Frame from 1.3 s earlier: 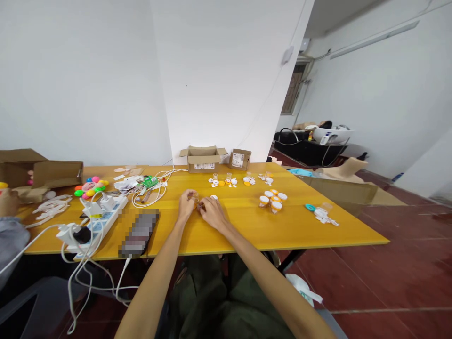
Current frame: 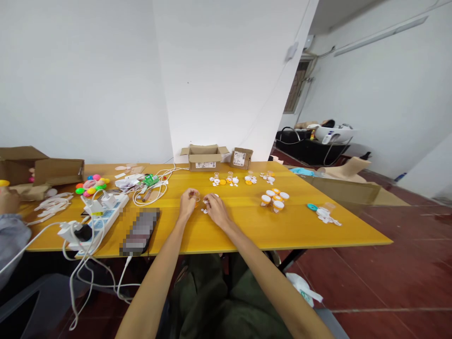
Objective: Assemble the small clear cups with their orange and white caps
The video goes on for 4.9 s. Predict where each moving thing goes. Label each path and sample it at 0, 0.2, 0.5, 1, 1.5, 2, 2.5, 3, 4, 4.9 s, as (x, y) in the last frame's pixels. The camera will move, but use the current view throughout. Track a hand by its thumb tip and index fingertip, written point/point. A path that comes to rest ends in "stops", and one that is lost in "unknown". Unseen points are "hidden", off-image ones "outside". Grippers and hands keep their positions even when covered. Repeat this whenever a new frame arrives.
left hand: (195, 197)/(197, 193) (195, 197)/(197, 194) (195, 198)/(198, 193) (200, 202)/(199, 196) (205, 208)/(201, 197) (203, 204)/(201, 196) (201, 200)/(201, 190) (198, 196)/(198, 189) (196, 192)/(196, 188) (191, 191)/(194, 188)
right hand: (208, 204)/(200, 203) (208, 205)/(199, 204) (207, 205)/(199, 204) (215, 199)/(211, 201) (217, 199)/(213, 199) (214, 202)/(206, 201) (208, 207)/(207, 207) (204, 210)/(201, 207) (207, 206)/(205, 210) (206, 207)/(205, 211)

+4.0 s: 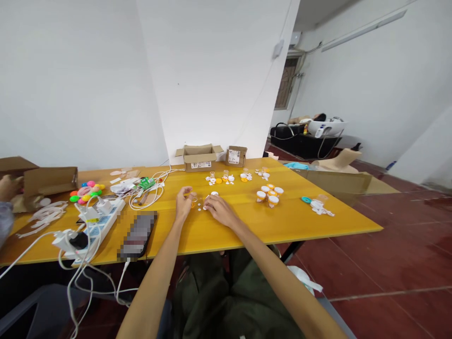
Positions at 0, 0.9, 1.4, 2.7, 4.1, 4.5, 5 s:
left hand: (193, 193)/(192, 189) (188, 192)/(190, 189) (189, 203)/(187, 199) (202, 209)/(203, 205) (196, 205)/(200, 200) (192, 204)/(198, 198) (191, 203)/(195, 199)
right hand: (204, 206)/(203, 211) (204, 207)/(202, 211) (208, 203)/(203, 206) (214, 204)/(206, 207) (213, 204)/(205, 200) (211, 203)/(202, 203) (207, 215)/(200, 212)

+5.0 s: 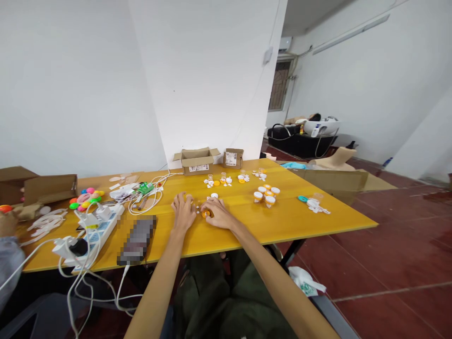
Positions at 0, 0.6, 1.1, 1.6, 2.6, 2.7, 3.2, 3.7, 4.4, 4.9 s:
right hand: (206, 217)/(200, 215) (207, 216)/(201, 212) (207, 218)/(202, 213) (203, 220)/(201, 215) (197, 222)/(198, 214) (196, 223)/(196, 213) (195, 220)/(196, 214) (205, 207)/(203, 210) (199, 217)/(199, 213) (206, 207)/(203, 207)

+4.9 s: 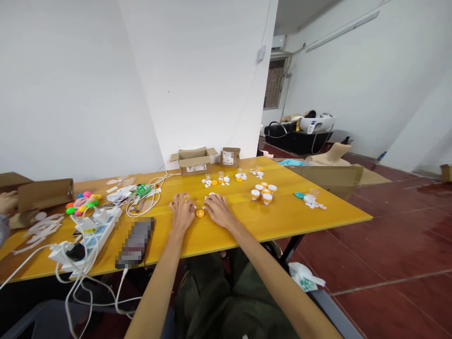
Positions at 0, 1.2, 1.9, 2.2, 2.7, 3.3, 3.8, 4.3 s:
left hand: (190, 207)/(194, 209) (198, 217)/(201, 212) stops

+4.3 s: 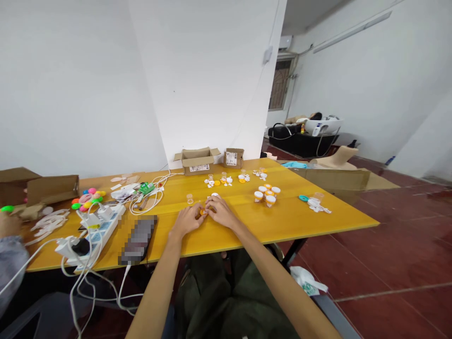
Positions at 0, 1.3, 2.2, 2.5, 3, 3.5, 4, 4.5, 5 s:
left hand: (203, 215)/(203, 212) (194, 209)/(197, 208) (197, 209)/(201, 210) stops

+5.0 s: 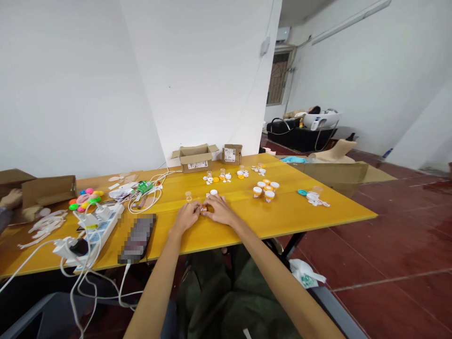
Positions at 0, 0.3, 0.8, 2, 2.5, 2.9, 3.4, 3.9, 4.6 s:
left hand: (199, 209)/(203, 210) (199, 211)/(204, 210) (198, 212)/(203, 210) (187, 203)/(190, 194) (201, 211)/(204, 204) (202, 211)/(202, 210) stops
right hand: (200, 214)/(202, 210) (200, 213)/(201, 210) (200, 214)/(201, 211) (216, 195)/(210, 194) (217, 199)/(206, 198) (208, 195)/(205, 196) (197, 199)/(198, 201) stops

